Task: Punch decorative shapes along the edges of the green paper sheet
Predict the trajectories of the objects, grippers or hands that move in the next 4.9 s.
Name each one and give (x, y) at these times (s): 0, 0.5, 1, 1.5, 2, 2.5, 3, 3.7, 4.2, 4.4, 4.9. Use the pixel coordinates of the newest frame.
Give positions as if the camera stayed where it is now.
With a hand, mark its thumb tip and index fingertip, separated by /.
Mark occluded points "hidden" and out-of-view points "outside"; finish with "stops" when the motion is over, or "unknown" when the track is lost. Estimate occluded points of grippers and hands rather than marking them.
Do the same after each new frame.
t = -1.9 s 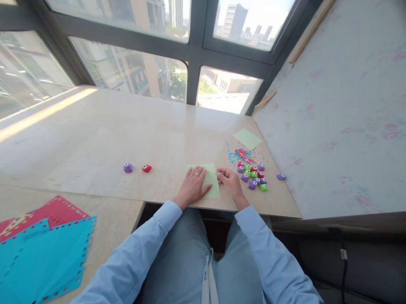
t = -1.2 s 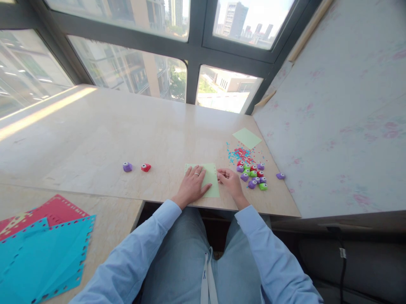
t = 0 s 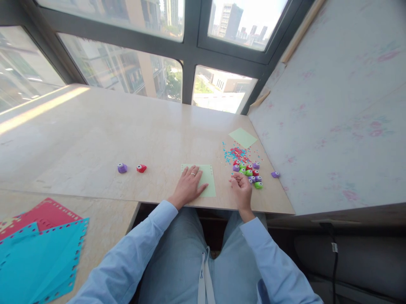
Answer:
purple craft punch: hidden (240, 177) (223, 178) (217, 172) (217, 168) (218, 170) (218, 173) (218, 172) (216, 173) stops
left hand: (206, 184)/(202, 173) (206, 184)/(203, 174) (206, 184)/(202, 173) (206, 185)/(203, 174) (211, 203)/(207, 176) (212, 196)/(207, 178) stops
right hand: (233, 178)/(234, 174) (237, 180)/(240, 172) (223, 181)/(222, 176) (217, 174)/(215, 170) (217, 169)/(215, 165) (219, 170)/(217, 168) (218, 173)/(216, 169) (219, 174)/(217, 170) (217, 175)/(215, 171) stops

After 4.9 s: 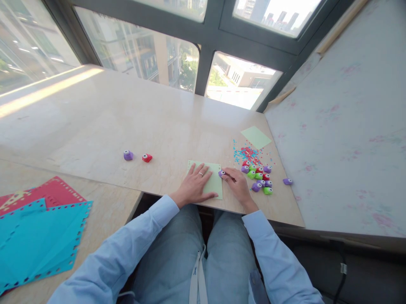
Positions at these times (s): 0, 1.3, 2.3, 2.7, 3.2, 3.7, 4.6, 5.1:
right hand: (223, 174)/(220, 170) (223, 180)/(221, 175) (225, 181)/(222, 173) (224, 180)/(222, 172) (224, 180)/(223, 173) (227, 171)/(231, 172) (223, 177)/(225, 174) (223, 176)/(225, 174)

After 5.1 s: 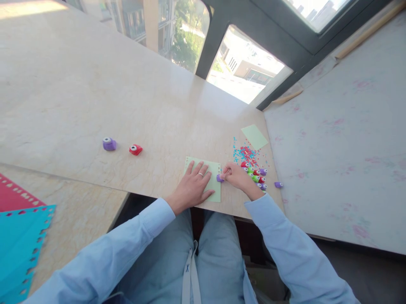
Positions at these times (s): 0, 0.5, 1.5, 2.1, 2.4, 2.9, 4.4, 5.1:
purple craft punch: (220, 178) (221, 177) (236, 192) (223, 190) (200, 163) (177, 156) (183, 168) (184, 166)
left hand: (213, 192)/(211, 175) (213, 191)/(211, 174) (219, 181)/(217, 172) (224, 198)/(226, 189) (202, 170)/(204, 164) (175, 162)/(180, 156) (181, 172)/(187, 167) (183, 171)/(187, 164)
right hand: (221, 177)/(224, 175) (219, 180)/(220, 171) (239, 194)/(234, 191) (226, 199)/(221, 196) (220, 201)/(216, 198) (215, 203)/(211, 198) (203, 199)/(197, 191) (198, 198)/(192, 192)

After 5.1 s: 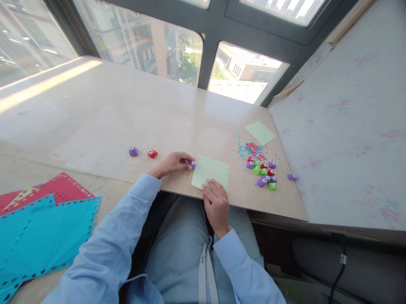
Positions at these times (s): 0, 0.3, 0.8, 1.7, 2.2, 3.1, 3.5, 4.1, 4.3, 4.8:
right hand: (206, 191)/(201, 186) (206, 190)/(201, 185) (207, 190)/(202, 184) (206, 191)/(200, 185) (205, 190)/(199, 185) (212, 175)/(210, 167) stops

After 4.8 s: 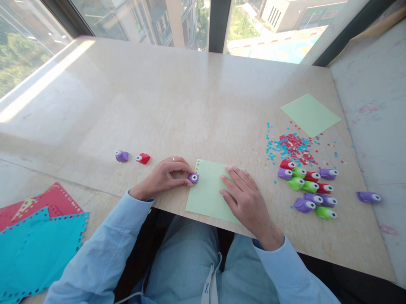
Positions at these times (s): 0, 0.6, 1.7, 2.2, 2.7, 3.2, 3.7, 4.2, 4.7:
purple craft punch: (193, 178) (193, 177) (194, 179) (195, 179) (195, 178) (193, 177) (194, 176) (193, 173) (140, 175)
left hand: (195, 183)/(195, 176) (195, 184)/(196, 174) (201, 180)/(184, 179) (200, 182)/(179, 174) (198, 183)/(187, 167) (196, 180)/(196, 167) (195, 181)/(183, 167) (197, 183)/(193, 165) (145, 180)/(141, 169)
right hand: (223, 190)/(220, 178) (223, 190)/(218, 176) (249, 183)/(243, 173) (250, 182)/(243, 172) (248, 181)/(244, 172) (248, 180)/(243, 172) (243, 182)/(237, 172) (242, 181)/(235, 172) (246, 183)/(239, 173)

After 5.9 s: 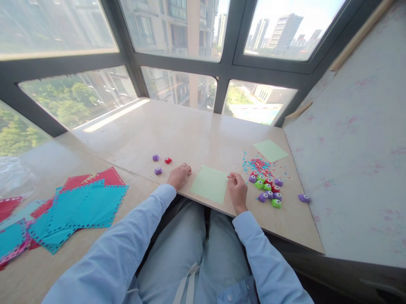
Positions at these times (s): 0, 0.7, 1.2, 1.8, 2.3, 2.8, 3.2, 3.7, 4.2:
left hand: (189, 172)/(191, 175) (196, 158)/(197, 164) (212, 163)/(220, 166) (220, 161)/(234, 172) (223, 160)/(232, 174) (205, 161)/(208, 168) (190, 170)/(191, 172) stops
right hand: (232, 180)/(229, 175) (232, 179)/(229, 175) (231, 179)/(228, 175) (224, 177)/(221, 173) (226, 177)/(221, 175) (231, 176)/(228, 178) (221, 183)/(221, 188) (241, 180)/(241, 180) (248, 192)/(246, 193)

